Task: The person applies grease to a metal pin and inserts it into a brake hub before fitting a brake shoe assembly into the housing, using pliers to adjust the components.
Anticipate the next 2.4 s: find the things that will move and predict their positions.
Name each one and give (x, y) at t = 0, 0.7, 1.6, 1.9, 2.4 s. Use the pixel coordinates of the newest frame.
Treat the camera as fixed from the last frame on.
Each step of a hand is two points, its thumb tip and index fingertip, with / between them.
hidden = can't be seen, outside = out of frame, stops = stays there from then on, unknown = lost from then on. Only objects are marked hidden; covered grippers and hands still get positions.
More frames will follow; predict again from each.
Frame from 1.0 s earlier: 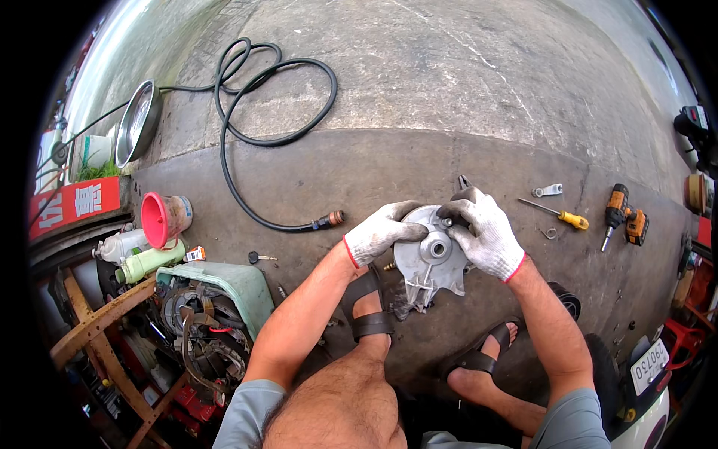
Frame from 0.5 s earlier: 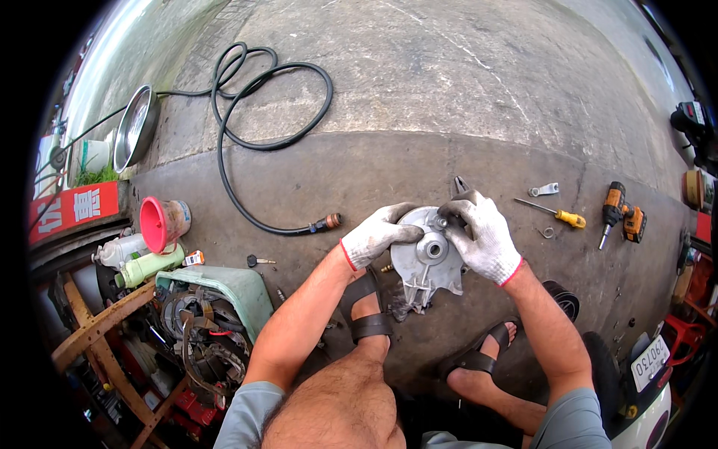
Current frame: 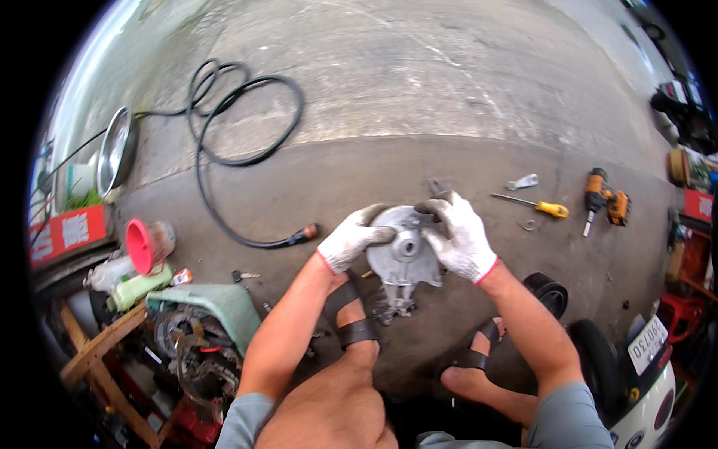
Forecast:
silver brake hub plate: (404, 254) (390, 233) stops
small metal coil spring: (528, 224) (528, 224) (482, 211) (445, 216) (438, 212)
left hand: (394, 233)/(399, 211) (373, 219)/(377, 200) (372, 213)/(366, 194) (364, 209)/(362, 193) (374, 205)/(376, 188)
right hand: (429, 229)/(424, 210) (537, 222)/(542, 219) (474, 216)/(479, 210) (450, 213)/(449, 205) (448, 229)/(454, 226)

